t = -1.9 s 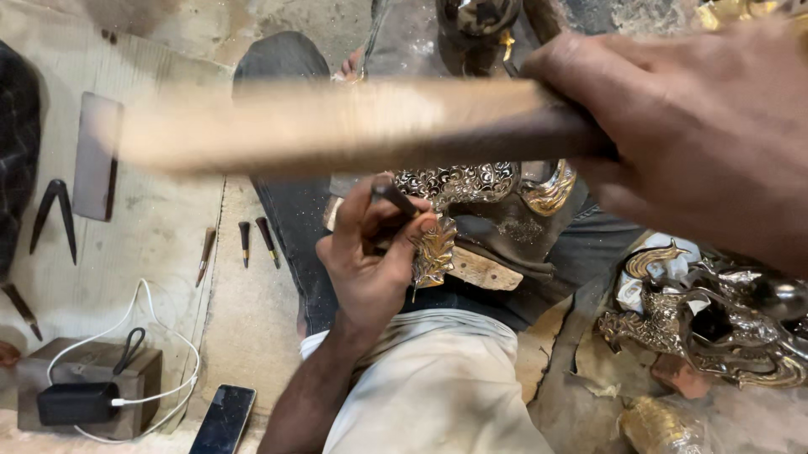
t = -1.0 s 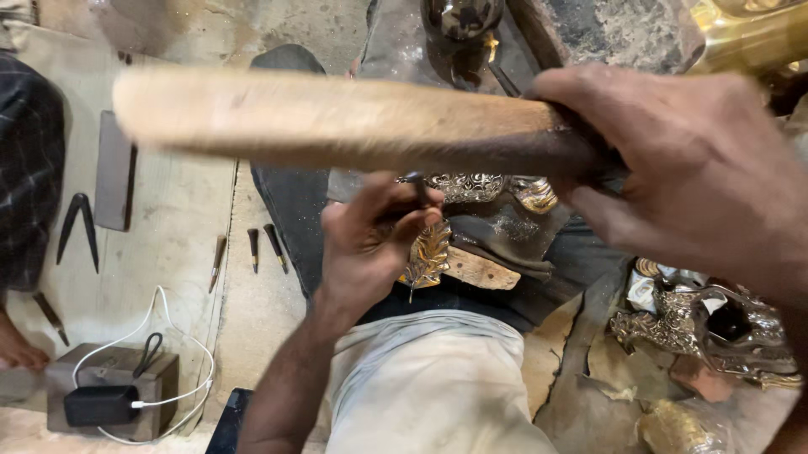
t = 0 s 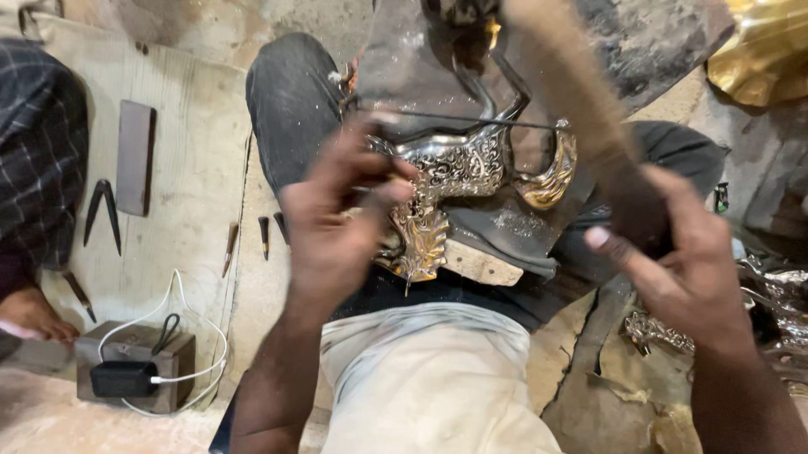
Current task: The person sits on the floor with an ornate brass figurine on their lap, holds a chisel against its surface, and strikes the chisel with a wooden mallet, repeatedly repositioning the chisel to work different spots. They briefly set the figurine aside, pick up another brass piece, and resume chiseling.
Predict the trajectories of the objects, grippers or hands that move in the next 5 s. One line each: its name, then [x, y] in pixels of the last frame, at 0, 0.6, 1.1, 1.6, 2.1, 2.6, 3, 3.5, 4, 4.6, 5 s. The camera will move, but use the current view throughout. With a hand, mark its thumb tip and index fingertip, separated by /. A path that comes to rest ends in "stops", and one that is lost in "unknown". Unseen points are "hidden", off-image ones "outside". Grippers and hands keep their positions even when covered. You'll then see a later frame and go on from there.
wooden mallet stick: [591, 120] [464, 126] [394, 148] [325, 91] [391, 101] [418, 61] [412, 143] [470, 59] [517, 74] [432, 142] [465, 83]
steel chisel: [376, 177] [375, 191] [377, 192] [376, 185] [391, 186] [398, 178] [400, 186] [402, 176] [402, 177] stops
left hand: [408, 190]/[383, 126] [395, 208]/[367, 156] [383, 204]/[353, 153] [382, 202]/[364, 163] [395, 203]/[379, 154] [403, 200]/[385, 145] [404, 199]/[391, 156] [405, 202]/[397, 156] [404, 204]/[389, 143] [397, 203]/[390, 146] [395, 202]/[389, 147]
right hand: [594, 238]/[624, 176] [570, 222]/[575, 120] [510, 197]/[465, 102] [495, 192]/[447, 85] [544, 194]/[515, 99] [538, 203]/[505, 109] [543, 204]/[516, 119] [533, 203]/[525, 86] [532, 236]/[509, 135] [547, 221]/[536, 123] [553, 230]/[549, 126]

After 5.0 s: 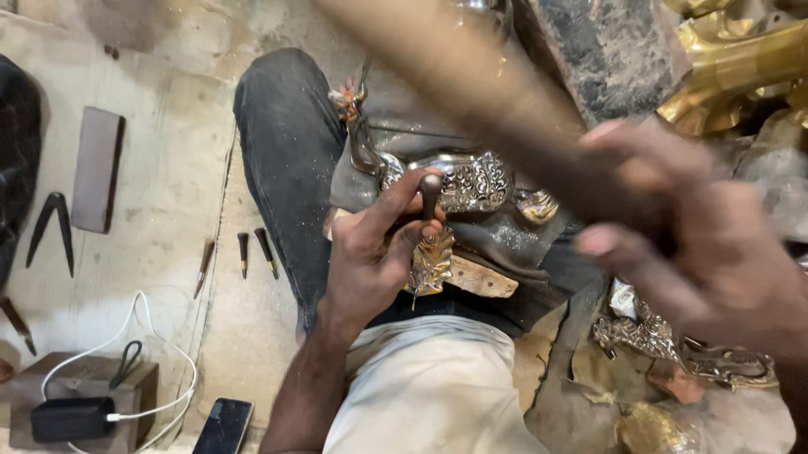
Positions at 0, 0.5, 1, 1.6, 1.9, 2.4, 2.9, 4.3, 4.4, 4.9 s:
wooden mallet stick: [505, 111] [721, 109] [744, 144] [706, 100] [646, 90] [530, 99] [767, 159] [644, 76] [578, 87] [666, 73]
steel chisel: [429, 199] [244, 168] [290, 179] [430, 209] [435, 208] [318, 181] [391, 199] [450, 181] stops
left hand: [422, 219]/[424, 166] [306, 181]/[232, 140] [342, 201]/[272, 138] [443, 234]/[426, 173] [433, 229]/[438, 175] [366, 197]/[306, 145] [417, 224]/[389, 154] [445, 205]/[452, 148] [438, 202]/[452, 162] [442, 207]/[453, 148]
right hand: [586, 244]/[582, 152] [675, 249]/[713, 156] [635, 233]/[688, 179] [630, 228]/[669, 177] [630, 226]/[642, 146] [642, 223]/[633, 131] [659, 223]/[709, 163] [640, 178]/[654, 113] [633, 195]/[638, 121] [622, 206]/[612, 121]

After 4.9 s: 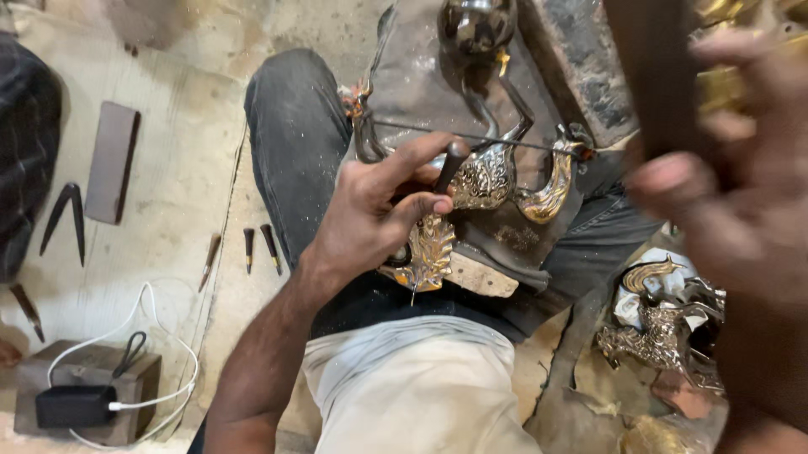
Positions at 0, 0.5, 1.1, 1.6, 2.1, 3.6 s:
wooden mallet stick: [656, 63] [646, 83] [619, 102] [517, 97] [583, 80] [474, 142]
steel chisel: [448, 170] [450, 168] [448, 168] [428, 175] [428, 171] [385, 181]
left hand: [440, 197]/[451, 138] [436, 194]/[453, 134] [420, 196]/[448, 139] [415, 197]/[428, 147] [411, 190]/[425, 140] [395, 199]/[379, 160]
right hand: [614, 194]/[605, 111] [615, 172]/[634, 90] [614, 207]/[625, 119] [605, 221]/[652, 135] [551, 200]/[572, 93] [597, 255]/[592, 156]

